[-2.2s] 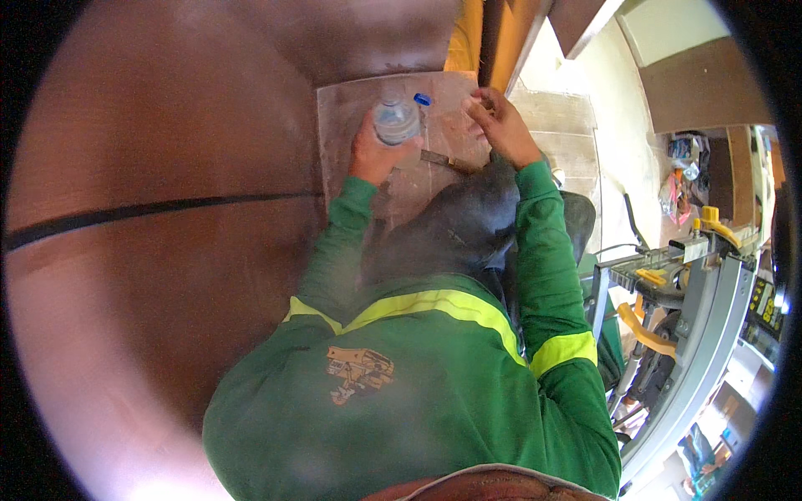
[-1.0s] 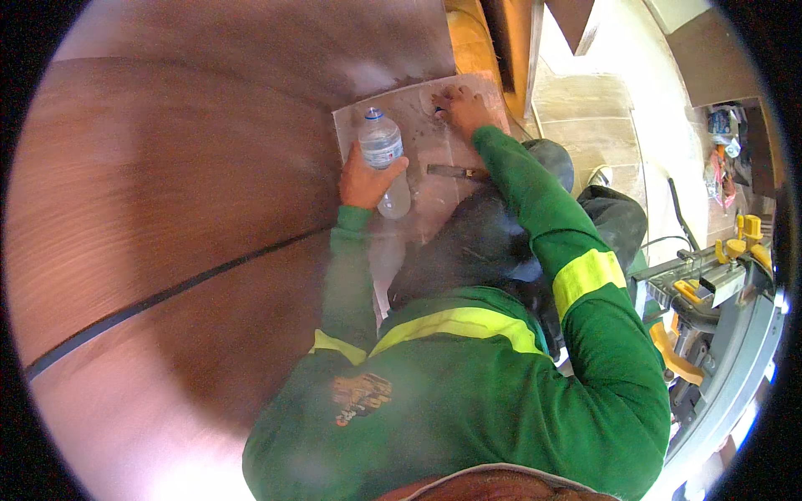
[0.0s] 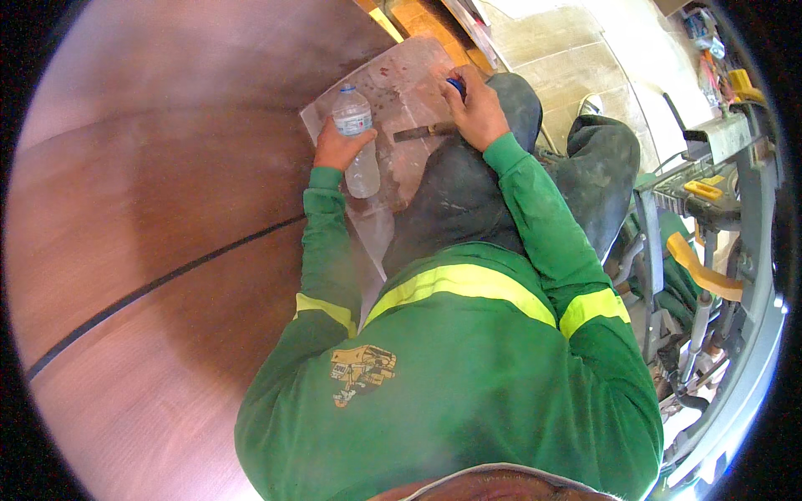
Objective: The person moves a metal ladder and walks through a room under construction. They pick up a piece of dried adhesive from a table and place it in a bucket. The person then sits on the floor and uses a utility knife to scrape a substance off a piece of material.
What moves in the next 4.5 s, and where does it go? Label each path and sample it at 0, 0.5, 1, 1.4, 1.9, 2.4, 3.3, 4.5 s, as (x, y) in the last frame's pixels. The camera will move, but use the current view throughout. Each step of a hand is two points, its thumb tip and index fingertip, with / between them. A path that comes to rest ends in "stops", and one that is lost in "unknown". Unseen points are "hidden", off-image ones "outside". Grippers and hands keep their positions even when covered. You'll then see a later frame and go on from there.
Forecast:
clear plastic water bottle: (356, 138) (359, 139) (365, 143) (370, 144) (373, 146) stops
left hand: (372, 132)/(347, 113) (376, 133)/(356, 114) (382, 137)/(363, 117) (388, 140)/(373, 119) (390, 143)/(377, 121) (390, 145)/(378, 122) (394, 146)/(380, 126) (390, 147)/(379, 130)

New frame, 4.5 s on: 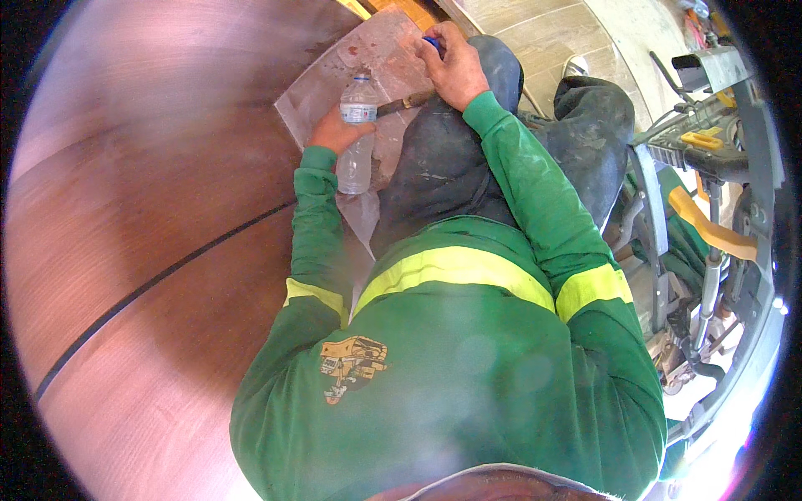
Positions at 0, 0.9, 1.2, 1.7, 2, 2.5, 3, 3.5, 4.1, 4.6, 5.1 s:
clear plastic water bottle: (357, 130) (358, 133) (357, 134) (359, 134) (357, 136) (355, 133) (353, 128) (353, 126) (355, 125) (327, 115) (326, 146)
left hand: (369, 126)/(356, 111) (371, 126)/(361, 111) (370, 127)/(358, 113) (374, 129)/(363, 111) (370, 131)/(360, 113) (370, 127)/(358, 111) (370, 121)/(357, 108) (370, 121)/(359, 107) (372, 119)/(361, 104) (341, 105)/(323, 93) (337, 135)/(308, 126)

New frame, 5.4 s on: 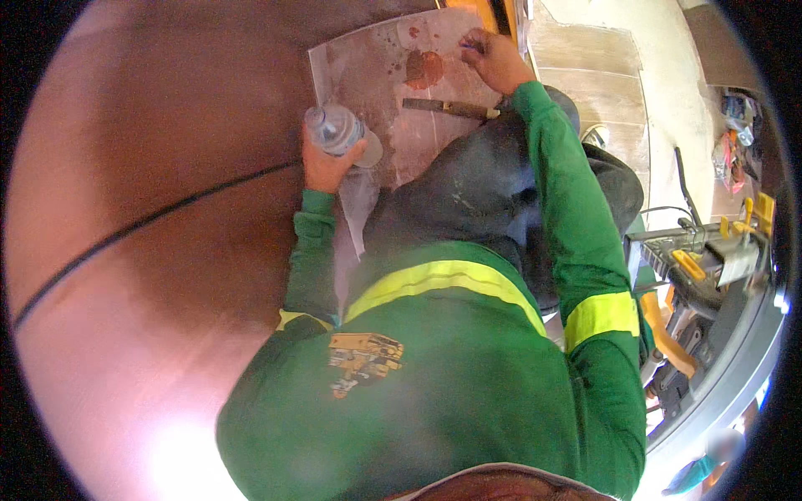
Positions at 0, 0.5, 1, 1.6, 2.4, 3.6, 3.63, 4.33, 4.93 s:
clear plastic water bottle: (342, 135) (330, 149) (332, 143) (345, 174) (328, 166) stops
blue bottle cap: (469, 45) (460, 101) (448, 154) stops
wooden-handled scraper knife: (450, 108) (450, 108) (450, 108) (452, 91) (447, 89) (439, 77) stops
left hand: (360, 144)/(332, 117) (362, 154)/(329, 134) (369, 140)/(327, 120) (374, 164)/(333, 146) (359, 161)/(318, 146) (428, 124)/(402, 105) (427, 124)/(402, 105) stops
right hand: (462, 51)/(462, 44) (464, 102)/(466, 98) (457, 148)/(466, 137) (468, 99)/(469, 84) (466, 101)/(455, 85) (461, 91)/(446, 70) (461, 94)/(447, 72) stops

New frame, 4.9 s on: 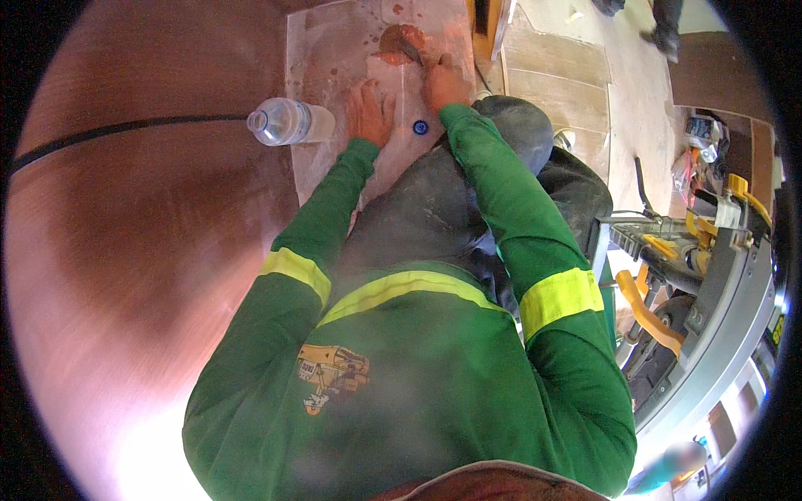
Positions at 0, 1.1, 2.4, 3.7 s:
wooden-handled scraper knife: (419, 59) (421, 55) (403, 68) (415, 54)
left hand: (393, 97)/(377, 81) (392, 98)/(376, 83) (391, 97)/(374, 83) (404, 57)/(383, 39)
right hand: (432, 79)/(424, 54) (435, 70)/(428, 50) (418, 89)/(413, 71) (428, 76)/(425, 56)

